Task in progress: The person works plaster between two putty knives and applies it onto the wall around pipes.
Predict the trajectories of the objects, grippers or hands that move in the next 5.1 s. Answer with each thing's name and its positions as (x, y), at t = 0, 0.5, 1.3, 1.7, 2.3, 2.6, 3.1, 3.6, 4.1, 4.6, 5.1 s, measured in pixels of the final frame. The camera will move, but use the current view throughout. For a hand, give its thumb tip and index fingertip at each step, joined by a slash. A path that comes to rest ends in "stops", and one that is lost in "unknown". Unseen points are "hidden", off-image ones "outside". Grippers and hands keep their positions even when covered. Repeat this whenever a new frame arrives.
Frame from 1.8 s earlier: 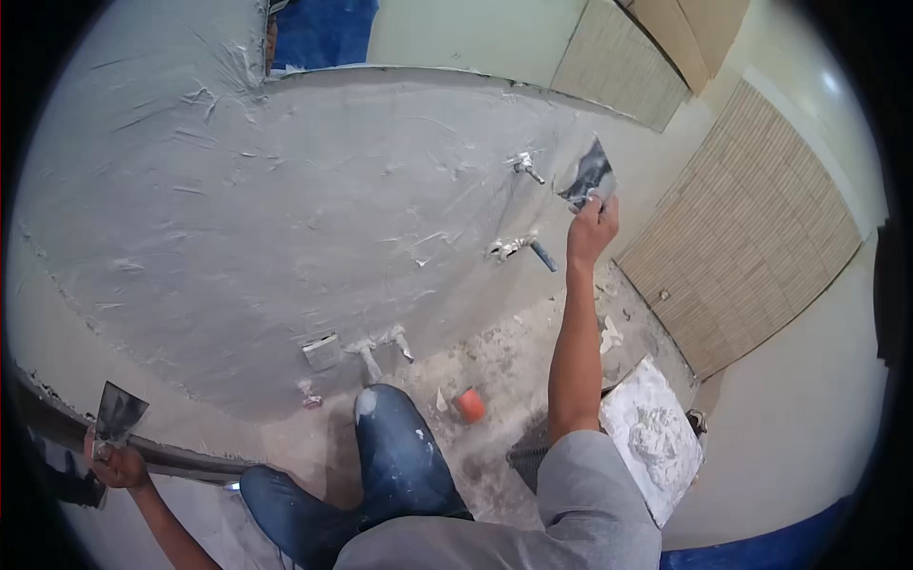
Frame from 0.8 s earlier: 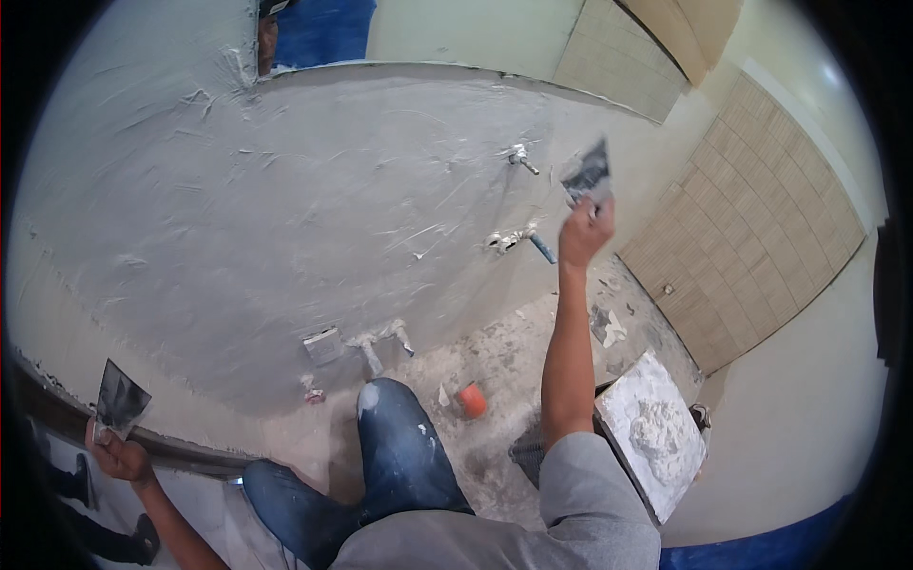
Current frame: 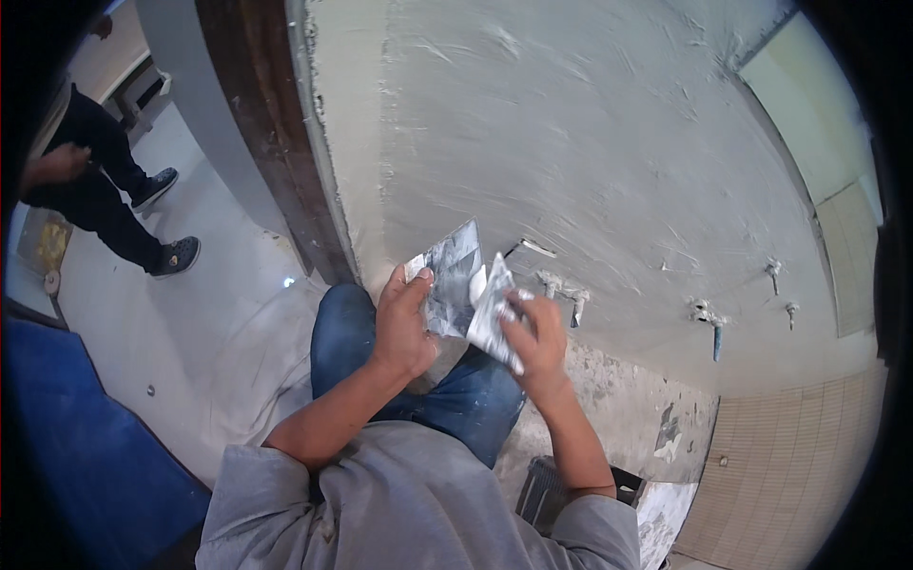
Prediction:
wide metal putty knife: (449, 279) (445, 293) (418, 261) (396, 215) (436, 264) (380, 233) (378, 241) (397, 251) (398, 260) (399, 258) (389, 259)
wide metal putty knife: (498, 313) (532, 256) (470, 308) (500, 306) (540, 275) (647, 299) (801, 305) (814, 257) (812, 249) (810, 271) (818, 270)
left hand: (431, 273)/(440, 261) (423, 265)/(440, 256) (392, 257)/(399, 249) (366, 234)/(362, 218) (414, 262)/(414, 249) (354, 238)/(352, 223) (352, 238)/(349, 223) (368, 250)/(363, 232) (374, 260)/(368, 242) (373, 262)/(369, 242) (364, 261)/(360, 242)
right hand: (507, 332)/(497, 313) (552, 253)/(530, 247) (475, 319)/(477, 294) (526, 314)/(508, 294) (562, 303)/(551, 270) (660, 335)/(657, 302) (782, 319)/(803, 306) (802, 266)/(815, 253) (794, 260)/(812, 242) (794, 288)/(809, 266) (804, 283)/(821, 264)

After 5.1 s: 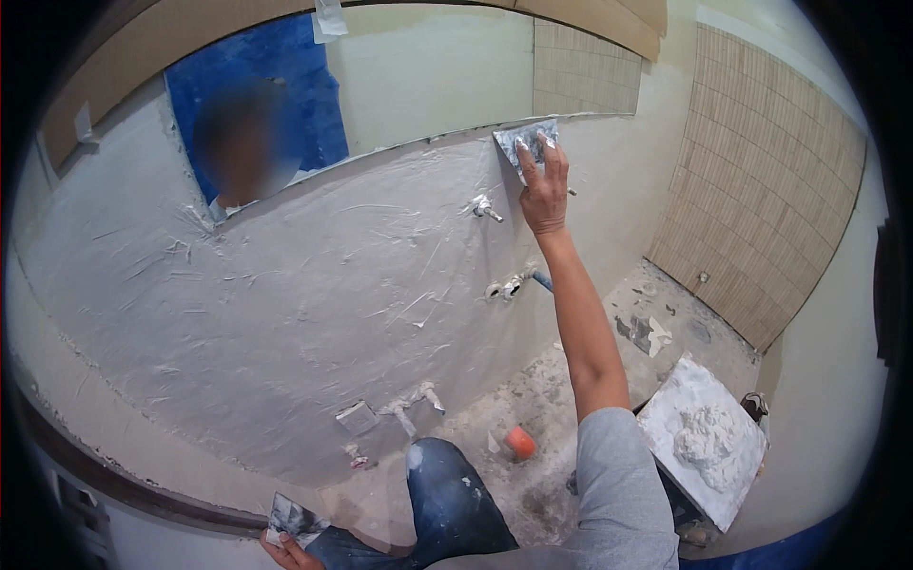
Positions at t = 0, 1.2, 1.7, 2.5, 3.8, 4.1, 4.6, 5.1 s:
wide metal putty knife: (292, 522) (298, 521) (297, 528) (304, 533) (295, 478) (335, 472) (313, 503) (325, 521)
wide metal putty knife: (528, 148) (574, 156) (545, 137) (499, 167) (369, 448) (388, 426) (520, 269) (416, 316)
left hand: (279, 536)/(269, 526) (286, 534)/(279, 524) (284, 541)/(277, 531) (288, 544)/(283, 535) (295, 502)/(276, 494) (325, 490)/(317, 476) (298, 517)/(294, 508) (308, 533)/(303, 526)
right hand: (536, 172)/(520, 144) (581, 160)/(584, 155) (537, 152)/(544, 152) (525, 205)/(520, 178) (394, 453)/(377, 436) (417, 433)/(397, 415) (528, 293)/(530, 274) (429, 343)/(421, 315)

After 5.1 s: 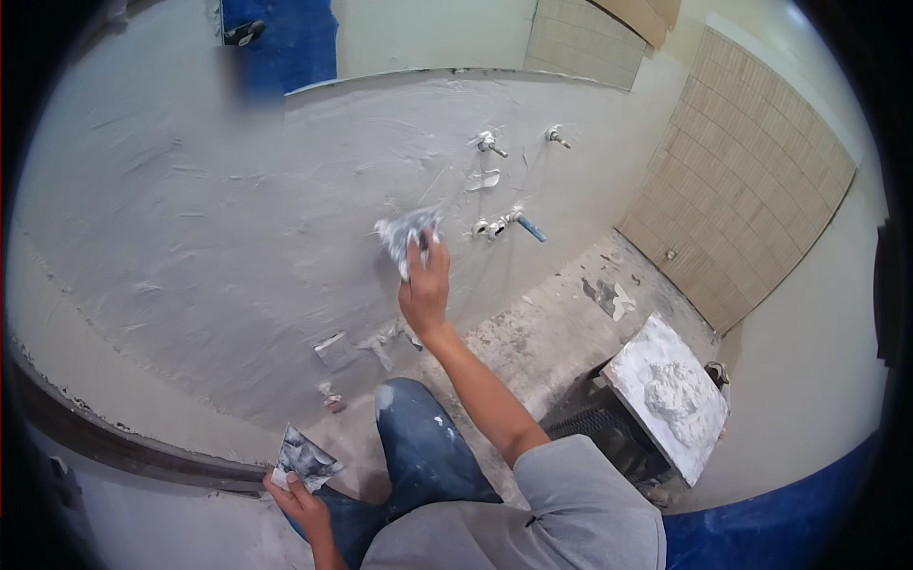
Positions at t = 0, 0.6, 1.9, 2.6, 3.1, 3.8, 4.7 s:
wide metal putty knife: (304, 460) (300, 453) (323, 447) (535, 363) (378, 370) (280, 413) (239, 469)
wide metal putty knife: (411, 239) (712, 385) (726, 407) (650, 300) (432, 333) (276, 356) (297, 415)
left hand: (287, 475)/(281, 467) (280, 459)/(276, 450) (302, 448)/(304, 436) (510, 355)/(515, 345) (354, 369)/(359, 349) (263, 425)/(264, 412) (225, 486)/(219, 471)
right hand: (420, 269)/(417, 237) (720, 397)/(720, 379) (732, 419)/(727, 417) (664, 306)/(647, 278) (434, 302)/(422, 305) (298, 351)/(295, 343) (320, 420)/(304, 409)

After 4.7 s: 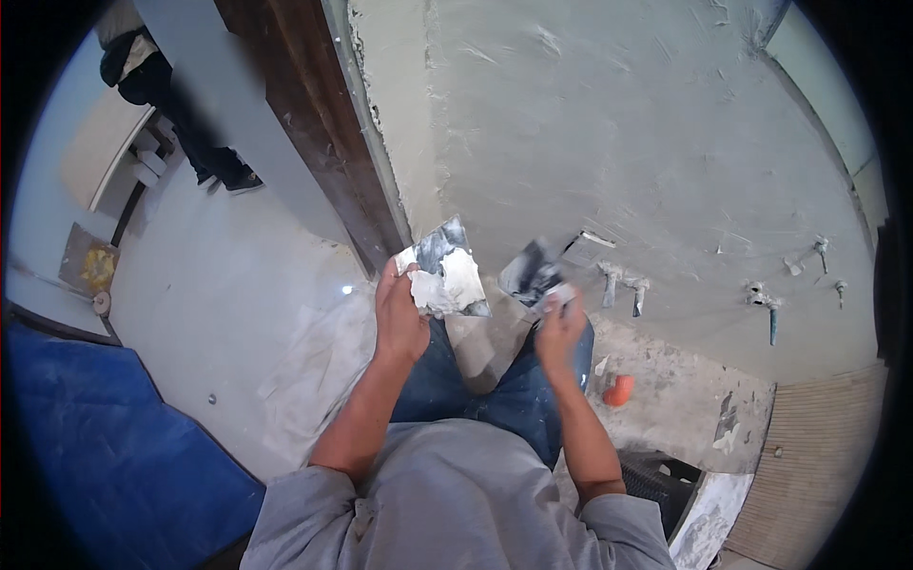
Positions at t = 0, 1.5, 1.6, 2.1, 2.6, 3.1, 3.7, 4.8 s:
wide metal putty knife: (445, 271) (495, 278) (493, 282) (506, 304) (516, 307) (470, 299) (457, 302) (470, 323)
wide metal putty knife: (536, 279) (578, 298) (573, 303) (559, 319) (571, 320) (621, 309) (803, 318) (826, 290)
left hand: (412, 270)/(420, 254) (468, 259)/(483, 249) (471, 259)/(487, 250) (494, 281)/(508, 275) (496, 287)/(515, 276) (457, 289)/(467, 274) (440, 288)/(450, 279) (454, 312)/(465, 300)
right hand: (551, 301)/(549, 281) (600, 328)/(582, 305) (601, 329)/(581, 308) (594, 349)/(564, 341) (601, 359)/(570, 348) (633, 328)/(630, 304) (802, 327)/(806, 322) (810, 295)/(822, 293)

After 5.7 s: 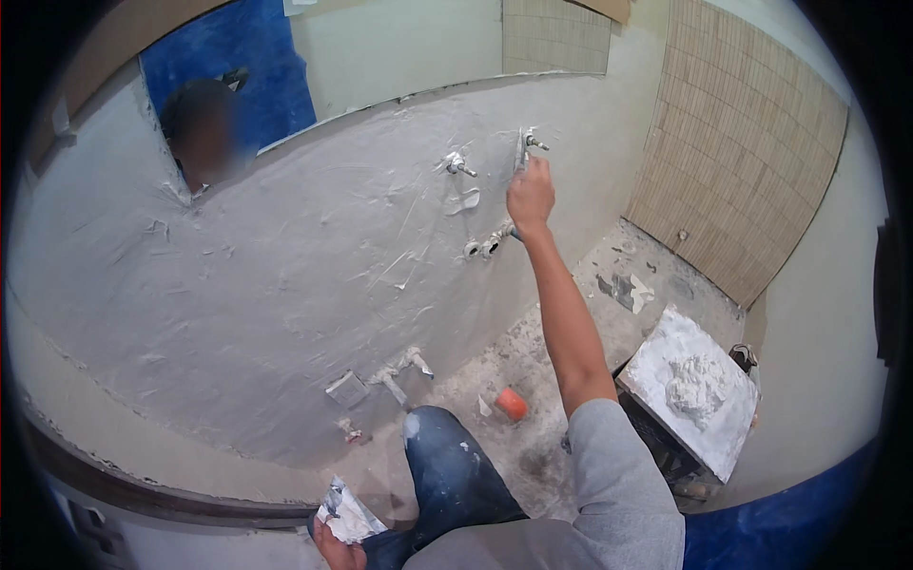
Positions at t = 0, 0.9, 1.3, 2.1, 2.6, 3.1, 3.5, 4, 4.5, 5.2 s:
wide metal putty knife: (521, 152) (528, 154) (522, 178) (520, 145) (493, 156) (496, 141) (530, 174) (487, 193) (531, 193) (524, 229)
right hand: (523, 173)/(527, 156) (524, 175)/(527, 158) (520, 195)/(523, 173) (513, 158)/(520, 140) (504, 174)/(505, 157) (494, 159)/(498, 137) (528, 190)/(531, 173) (490, 212)/(491, 188) (527, 202)/(533, 195) (542, 212)/(534, 210)

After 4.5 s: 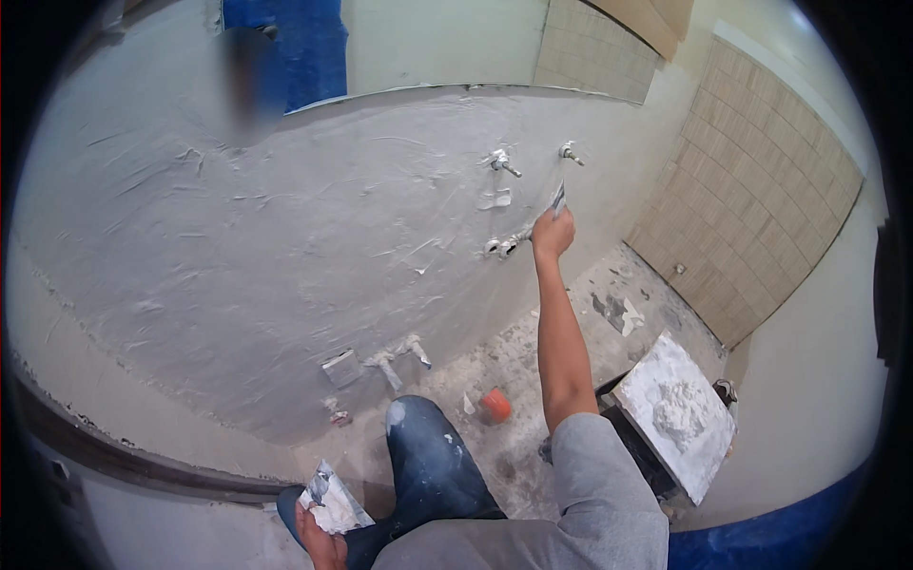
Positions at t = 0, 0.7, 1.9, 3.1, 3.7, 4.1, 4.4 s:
wide metal putty knife: (556, 202) (541, 236) (540, 199) (503, 215) (521, 237) (551, 177) (497, 199)
right hand: (552, 211)/(558, 205) (562, 223)/(554, 219) (547, 191)/(548, 193) (498, 227)/(511, 207) (513, 251)/(521, 239) (544, 199)/(553, 183) (486, 224)/(501, 199)

